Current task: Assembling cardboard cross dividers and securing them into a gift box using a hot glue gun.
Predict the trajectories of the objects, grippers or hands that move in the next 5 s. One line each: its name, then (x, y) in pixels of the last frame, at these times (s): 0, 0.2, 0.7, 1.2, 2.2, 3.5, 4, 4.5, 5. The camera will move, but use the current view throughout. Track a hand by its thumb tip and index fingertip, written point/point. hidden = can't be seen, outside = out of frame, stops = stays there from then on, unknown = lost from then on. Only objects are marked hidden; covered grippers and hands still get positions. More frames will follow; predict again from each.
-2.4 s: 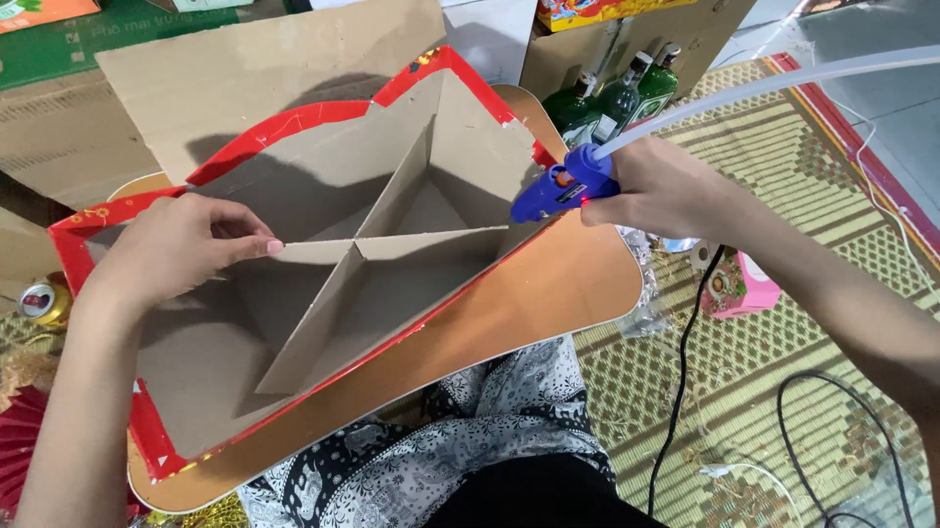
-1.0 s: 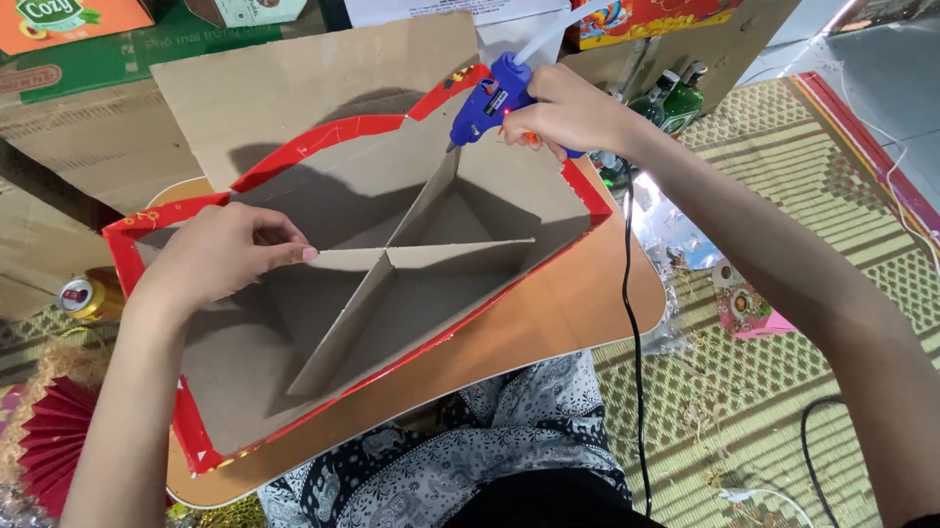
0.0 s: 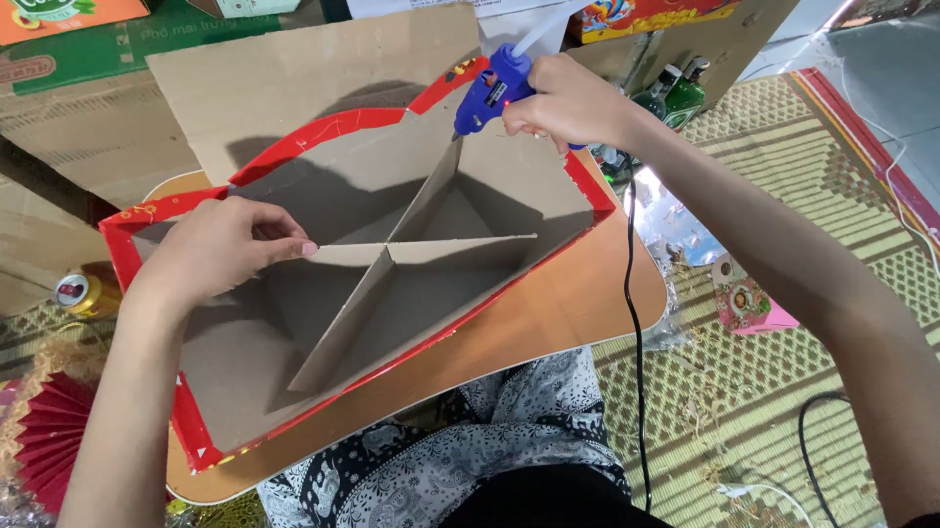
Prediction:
blue hot glue gun: (496, 88) (499, 86) (510, 39) (549, 10) (303, 77) (229, 213) (232, 214) (270, 208) (330, 321)
red-rimmed cardboard gift box: (360, 261) (360, 261) (360, 261) (360, 261) (360, 261) (380, 246) (378, 249) stops
left hand: (303, 252)/(300, 257) (304, 252)/(298, 256) (317, 210)/(330, 184) (421, 80)/(461, 94) outside (79, 189)/(133, 185) (83, 191)/(137, 190) (82, 191)/(140, 191) (86, 190)/(144, 191)
right hand: (515, 127)/(554, 135) (514, 126)/(545, 138) (511, 81)/(532, 118) (556, 59)/(523, 91) (328, 116)/(319, 136) (267, 248)/(286, 250) (272, 249)/(294, 248) (297, 241)/(303, 240) (367, 347)/(367, 327)

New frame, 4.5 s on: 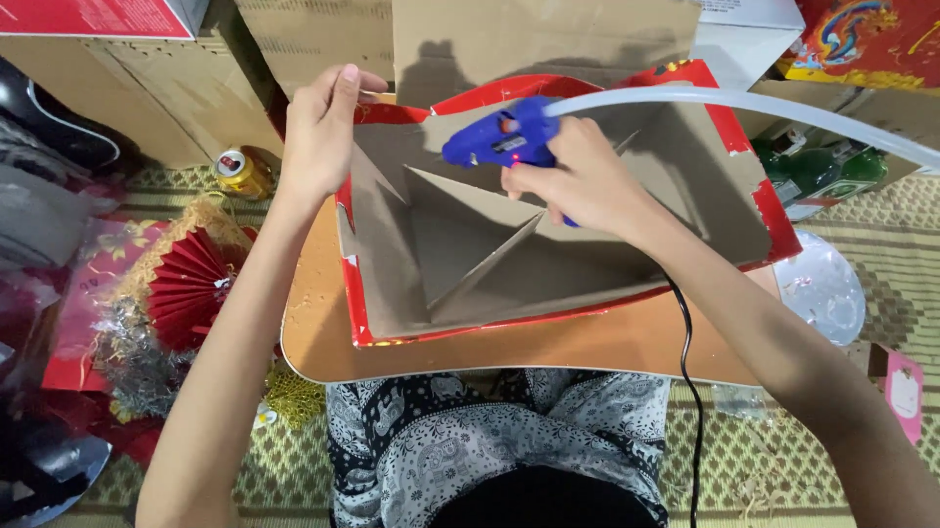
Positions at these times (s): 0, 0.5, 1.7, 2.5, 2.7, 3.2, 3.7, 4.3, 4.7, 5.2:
blue hot glue gun: (508, 138) (512, 258) (832, 101) (778, 180) (770, 188) (764, 201) stops
red-rimmed cardboard gift box: (551, 213) (548, 210) (541, 219) (492, 220) (508, 220) (558, 225) stops
flat rectangular cardboard sheet: (543, 41) (543, 41) (543, 41) (543, 41) (543, 41) (543, 41) (547, 45) outside (635, 77) (608, 174)
left hand: (350, 73)/(381, 90) (352, 73)/(382, 91) (357, 77)/(382, 93) (337, 103)/(347, 106) (343, 100)/(350, 111) (380, 52)/(386, 49) (414, 62)/(392, 58) outside (371, 70)/(354, 5) (338, 203)/(348, 183)
right hand: (513, 176)/(512, 178) (533, 294)/(534, 277) (798, 157)/(751, 134) (748, 188)/(733, 209) (748, 196)/(767, 234) (808, 172)/(803, 173) (688, 74)/(682, 74) (911, 60)/(915, 62) outside (813, 173)/(841, 182)

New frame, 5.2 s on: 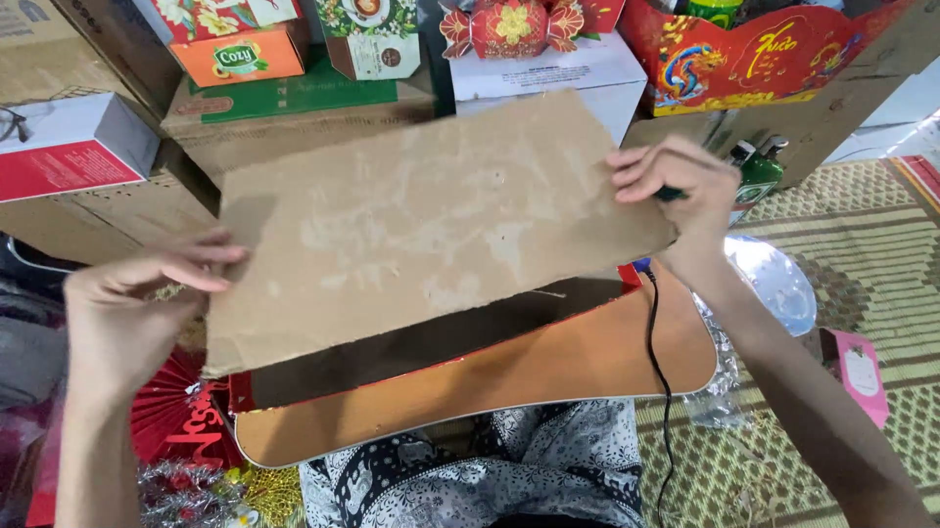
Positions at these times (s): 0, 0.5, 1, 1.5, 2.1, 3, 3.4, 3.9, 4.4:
flat rectangular cardboard sheet: (433, 232) (423, 278) (422, 296) (419, 287) (410, 292) (421, 284) (425, 278) (416, 276) (422, 281)
left hand: (223, 298)/(221, 282) (226, 321)/(238, 310) (304, 350)/(310, 268) (319, 407)/(345, 277) (369, 368)/(352, 246) (389, 353)/(378, 284) (367, 348)/(363, 276) (357, 366)/(370, 231) (300, 409)/(342, 266)
right hand: (606, 196)/(622, 200) (594, 240)/(528, 215) (545, 274)/(518, 224) (525, 332)/(473, 239) (495, 324)/(462, 223) (509, 302)/(496, 247) (541, 301)/(502, 268) (537, 298)/(421, 239) (582, 305)/(483, 230)

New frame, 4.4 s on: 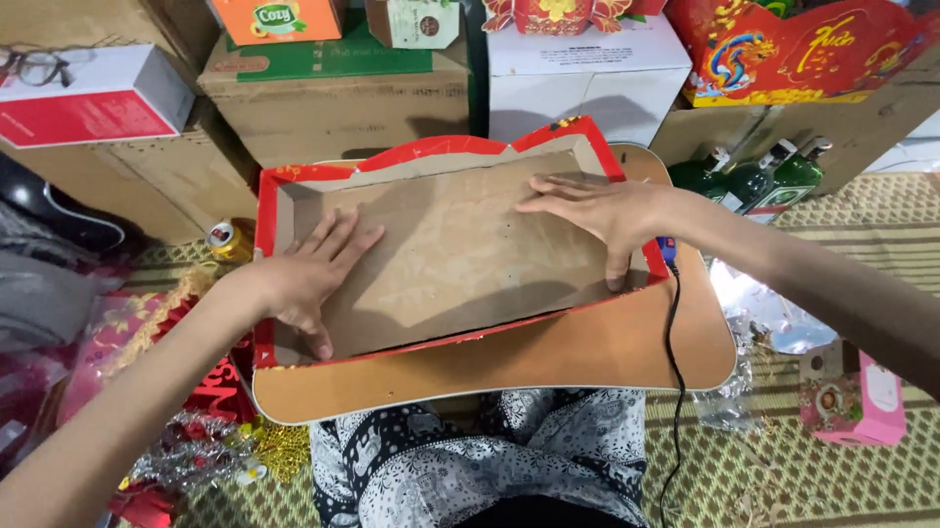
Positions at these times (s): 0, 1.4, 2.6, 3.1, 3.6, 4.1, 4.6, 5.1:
left hand: (326, 367)/(375, 230) (410, 339)/(425, 215) (482, 281)/(457, 212) (481, 283)/(458, 211) (475, 283)/(456, 209) (484, 282)/(462, 209) stops
right hand: (618, 290)/(522, 206) (538, 302)/(481, 193) (490, 213)/(500, 209) (513, 218)/(505, 195) (918, 60)/(915, 51) (531, 250)/(513, 241) (518, 258)/(526, 256) (522, 258)/(526, 257)

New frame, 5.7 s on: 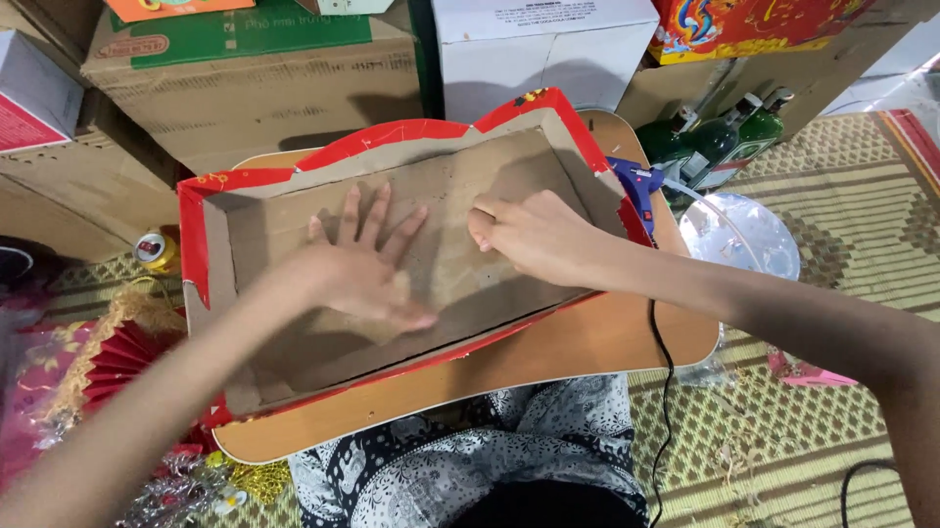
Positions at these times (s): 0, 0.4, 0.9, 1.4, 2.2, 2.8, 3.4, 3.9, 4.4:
left hand: (433, 319)/(421, 213) (312, 380)/(394, 227) (309, 378)/(390, 229) (310, 376)/(390, 226) (391, 346)/(393, 218) (467, 340)/(453, 215) (392, 272)/(370, 203) (355, 296)/(279, 218) (275, 396)/(299, 245)
right hand: (497, 241)/(498, 240) (534, 218)/(529, 218) (503, 250)/(504, 250) (517, 235)/(520, 225) (512, 217)/(493, 200) (504, 242)/(505, 236) (497, 260)/(482, 181) (507, 278)/(510, 155) (583, 286)/(511, 184)

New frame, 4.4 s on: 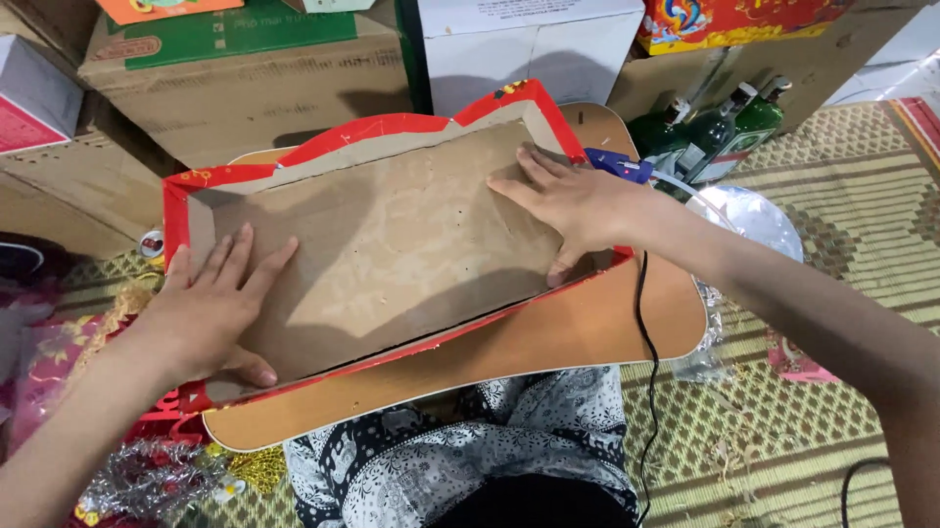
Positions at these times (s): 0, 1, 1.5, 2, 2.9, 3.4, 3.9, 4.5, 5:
red-rimmed cardboard gift box: (394, 249) (407, 227) (411, 221) (411, 221) (393, 260) (394, 247) (402, 250) stops
flat rectangular cardboard sheet: (397, 252) (403, 237) (410, 233) (410, 233) (391, 263) (402, 249) stops
left hand: (264, 389)/(285, 240) (388, 331)/(364, 202) (399, 325)/(372, 199) (393, 319)/(391, 232) (220, 184)/(245, 212) (468, 166)/(476, 161) (490, 160)/(495, 161) (491, 161)/(492, 155) (490, 155)/(495, 168)
right hand: (568, 279)/(496, 178) (489, 120)/(502, 110) (579, 86)/(587, 77) unknown

